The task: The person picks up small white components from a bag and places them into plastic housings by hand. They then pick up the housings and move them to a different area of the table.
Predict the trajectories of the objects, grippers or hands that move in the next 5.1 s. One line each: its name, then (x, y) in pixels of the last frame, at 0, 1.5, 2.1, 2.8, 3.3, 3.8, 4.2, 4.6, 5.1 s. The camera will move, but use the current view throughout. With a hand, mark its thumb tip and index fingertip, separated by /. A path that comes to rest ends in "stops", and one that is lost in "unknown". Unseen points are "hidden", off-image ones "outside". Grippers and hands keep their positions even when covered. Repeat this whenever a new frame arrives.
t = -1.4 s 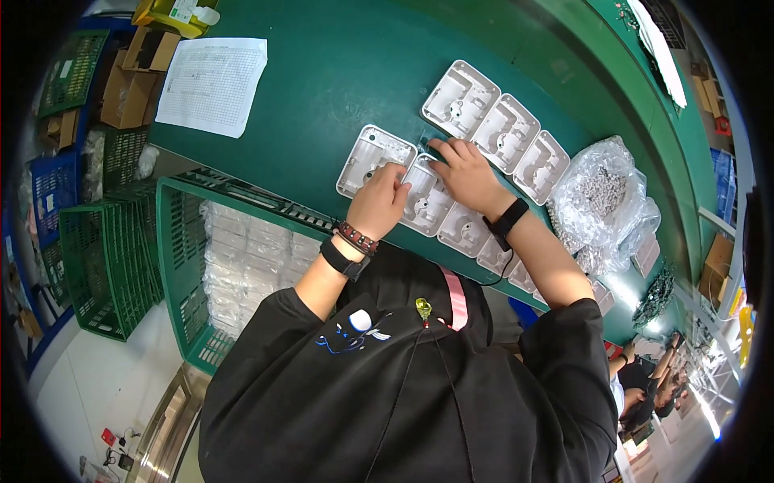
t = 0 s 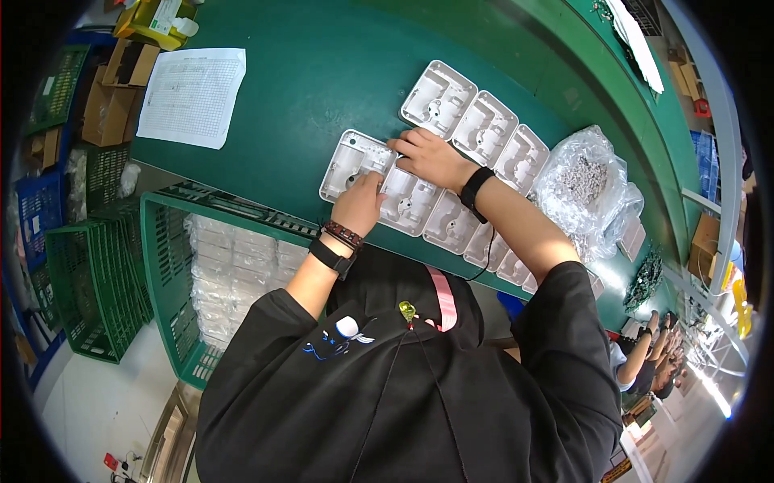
handful of small white components: hidden hidden (381, 204) (398, 201) (360, 161) (372, 167) (382, 172) (394, 178) hidden
left hand: (382, 195)/(378, 181) (384, 186)/(378, 174) (376, 169)/(392, 173) (391, 188)/(400, 196) (354, 166)/(347, 163) (336, 173)/(331, 162) (333, 164)/(328, 154) (370, 137)/(410, 149) (498, 166)/(499, 183)
right hand: (413, 166)/(407, 163) (422, 174)/(418, 172) (421, 209)/(416, 196) (407, 202)/(404, 193) (372, 160)/(372, 154) (360, 145)/(362, 143) (387, 139)/(376, 134) (408, 188)/(407, 175) (496, 193)/(503, 189)

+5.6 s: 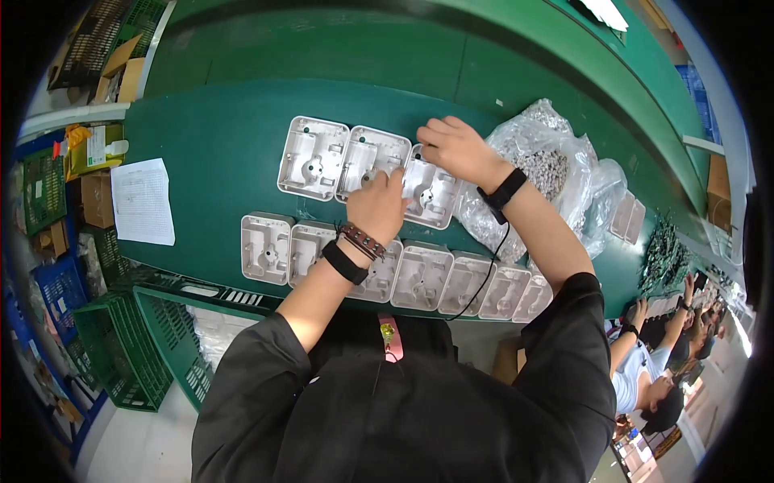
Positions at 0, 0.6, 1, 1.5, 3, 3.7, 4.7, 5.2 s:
handful of small white components: hidden hidden hidden hidden (398, 286) (384, 261) hidden hidden
left hand: (402, 199)/(398, 174) (399, 203)/(399, 173) (400, 241)/(402, 215) (408, 310)/(414, 293) (396, 253)/(416, 258) (378, 255)/(380, 266) (356, 172)/(345, 175) (354, 182)/(343, 169)
right hand: (433, 157)/(436, 155) (459, 154)/(449, 154) (606, 222)/(606, 216) (564, 203)/(566, 197) (406, 298)/(398, 277) (380, 273)/(378, 224) (388, 147)/(386, 141) (387, 146)/(380, 144)

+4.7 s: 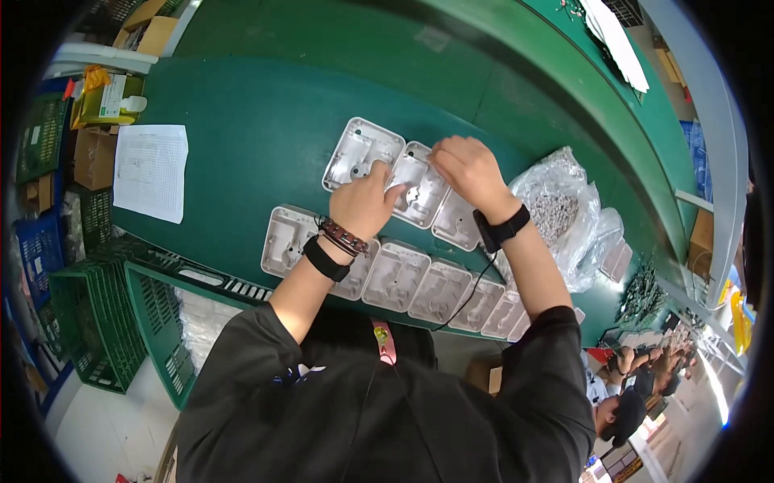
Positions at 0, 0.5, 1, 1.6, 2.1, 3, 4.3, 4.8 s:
left hand: (402, 184)/(388, 185) (390, 192)/(382, 177) (354, 145)/(390, 161) (367, 164)/(369, 190) (343, 160)/(337, 146) (327, 197)/(323, 183) (519, 320)/(520, 310) (523, 322)/(524, 313)
right hand: (438, 168)/(439, 162) (429, 164)/(422, 160) (384, 184)/(380, 172) (380, 173)/(379, 167) (368, 136)/(372, 135) (422, 275)/(413, 262) (537, 323)/(543, 318) (601, 259)/(606, 258)

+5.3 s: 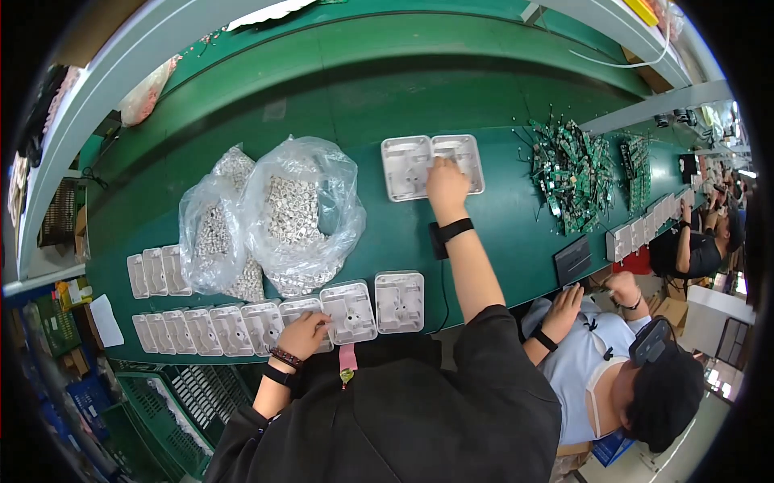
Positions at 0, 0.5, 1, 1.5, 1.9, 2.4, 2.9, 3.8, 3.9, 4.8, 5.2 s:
white plastic housing: (145, 333) (145, 333) (145, 333) (145, 333) (145, 333) (145, 333) (147, 323) (180, 326) (195, 328) (226, 329) (226, 329)
white plastic housing: (161, 333) (161, 333) (161, 333) (161, 333) (161, 333) (161, 333) (165, 328) (207, 330) (225, 330) (264, 327) (264, 327)
white plastic housing: (180, 332) (180, 332) (180, 332) (180, 332) (180, 332) (180, 332) (188, 326) (240, 323) (260, 322) (304, 321) (304, 321)
white plastic housing: (203, 332) (203, 332) (203, 332) (203, 332) (203, 332) (203, 332) (216, 324) (276, 318) (300, 316) (342, 307) (342, 308)
white plastic housing: (231, 331) (231, 331) (231, 331) (231, 331) (231, 331) (231, 331) (251, 322) (318, 314) (344, 309) (390, 299) (389, 300)
white plastic housing: (264, 328) (264, 328) (264, 328) (264, 328) (264, 328) (264, 328) (289, 319) (365, 307) (391, 303) (434, 286) (433, 287)
white plastic housing: (304, 322) (304, 322) (304, 322) (304, 322) (304, 322) (304, 322) (325, 320) (411, 303) (436, 297) (479, 272) (479, 273)
white plastic housing: (348, 313) (348, 313) (351, 312) (378, 287) (392, 188) (388, 176) stops
white plastic housing: (399, 302) (399, 302) (401, 298) (427, 272) (439, 179) (436, 170) stops
pair of white plastic housings: (432, 167) (497, 164) stops
left hand: (328, 329)/(326, 321) (332, 324)/(328, 320) (335, 316)/(331, 311) (326, 320)/(323, 304) (306, 322)/(304, 311) (228, 328)/(210, 325) (149, 311)/(140, 320) (170, 306)/(172, 316) (182, 308)/(185, 319) (377, 305)/(363, 305) (369, 295)/(353, 303)
right hand: (431, 170)/(440, 167) (485, 190)/(493, 185) (373, 309)/(387, 310) (403, 276)/(409, 280) (415, 180)/(424, 182) (390, 227)/(403, 219) (340, 334)/(348, 301) (413, 306)/(434, 281) (439, 296)/(457, 273) (445, 280)/(460, 267) (450, 276)/(457, 272)

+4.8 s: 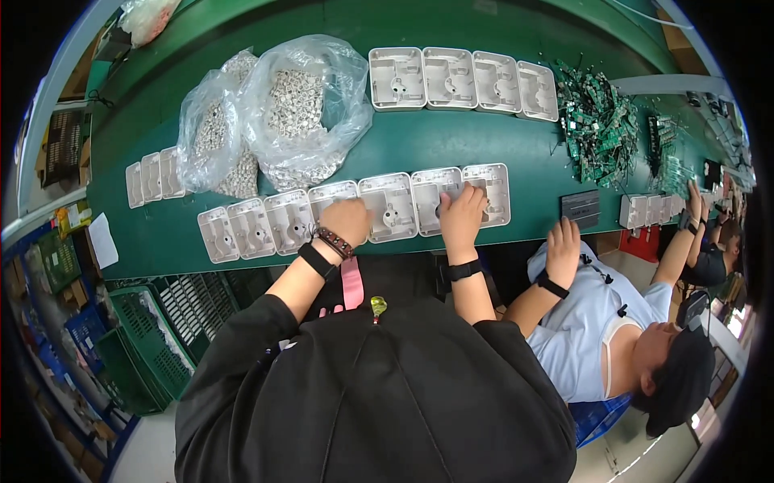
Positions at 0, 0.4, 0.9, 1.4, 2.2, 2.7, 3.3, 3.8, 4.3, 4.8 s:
white plastic housing: (218, 234) (218, 234) (218, 234) (218, 234) (218, 234) (235, 235) (371, 207) (457, 152) (450, 149) (450, 149)
white plastic housing: (252, 228) (252, 228) (252, 228) (252, 228) (252, 228) (265, 230) (417, 205) (499, 155) stops
white plastic housing: (291, 221) (291, 221) (291, 221) (291, 221) (291, 221) (310, 221) (469, 200) (541, 152) stops
white plastic housing: (336, 211) (336, 214) (343, 201) (384, 75) (394, 69) stops
white plastic housing: (388, 208) (387, 210) (400, 198) (446, 73) (452, 71) stops
white plastic housing: (437, 200) (436, 204) (456, 193) (498, 85) (505, 79) stops
white plastic housing: (486, 194) (487, 197) (509, 188) (545, 92) stops
left hand: (374, 214)/(359, 214) (367, 204)/(350, 213) (374, 188)/(357, 198) (417, 65)/(401, 78) (227, 184)/(216, 179) (220, 230)/(218, 230) (352, 211)/(346, 203) (433, 161)/(430, 151) (159, 173)/(143, 174) (186, 168)/(161, 153)
right hand: (449, 198)/(467, 187) (455, 197)/(462, 194) (477, 187)/(484, 184) (517, 86)/(524, 83) (407, 179)/(407, 171) (288, 232)/(299, 223) (426, 207)/(448, 195) (506, 152)/(523, 151) (250, 228)/(244, 226) (213, 253)/(210, 243)

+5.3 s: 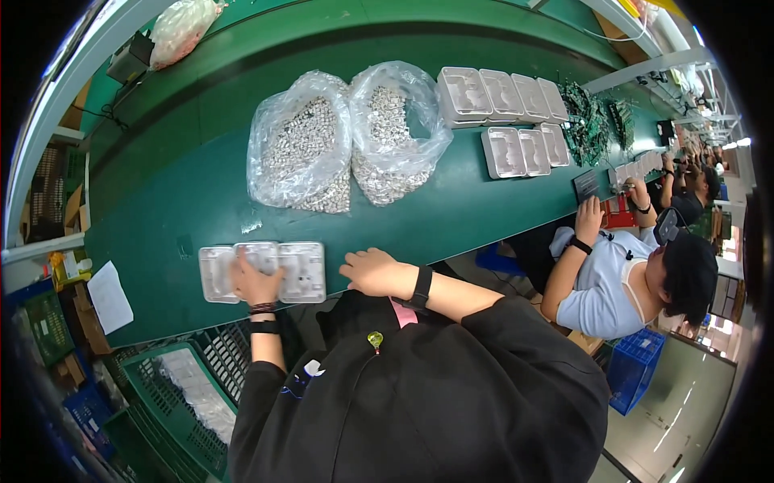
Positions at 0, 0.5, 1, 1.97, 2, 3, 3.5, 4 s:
white plastic housing: (220, 274) (333, 245) (370, 235) (375, 235) (375, 235) (479, 208) (507, 150) hidden
white plastic housing: (259, 272) (378, 242) (413, 234) (420, 234) (420, 234) (516, 198) (540, 145) hidden
white plastic housing: (301, 272) (428, 243) (457, 179) (462, 152) (459, 152) (459, 152) (459, 152) hidden
left hand: (278, 269)/(238, 247) (402, 241)/(364, 218) (414, 235)/(397, 218) (359, 247)/(345, 238) (359, 247)/(345, 237) (465, 216)/(455, 211) (500, 169)/(490, 167) (344, 318)/(337, 315)
right hand: (353, 287)/(347, 272) (428, 256)/(421, 239) (444, 183)/(449, 175) (456, 143)/(451, 139) (450, 153)/(447, 149) (496, 201)/(500, 202) (515, 153)/(523, 153) (405, 98)/(415, 95)

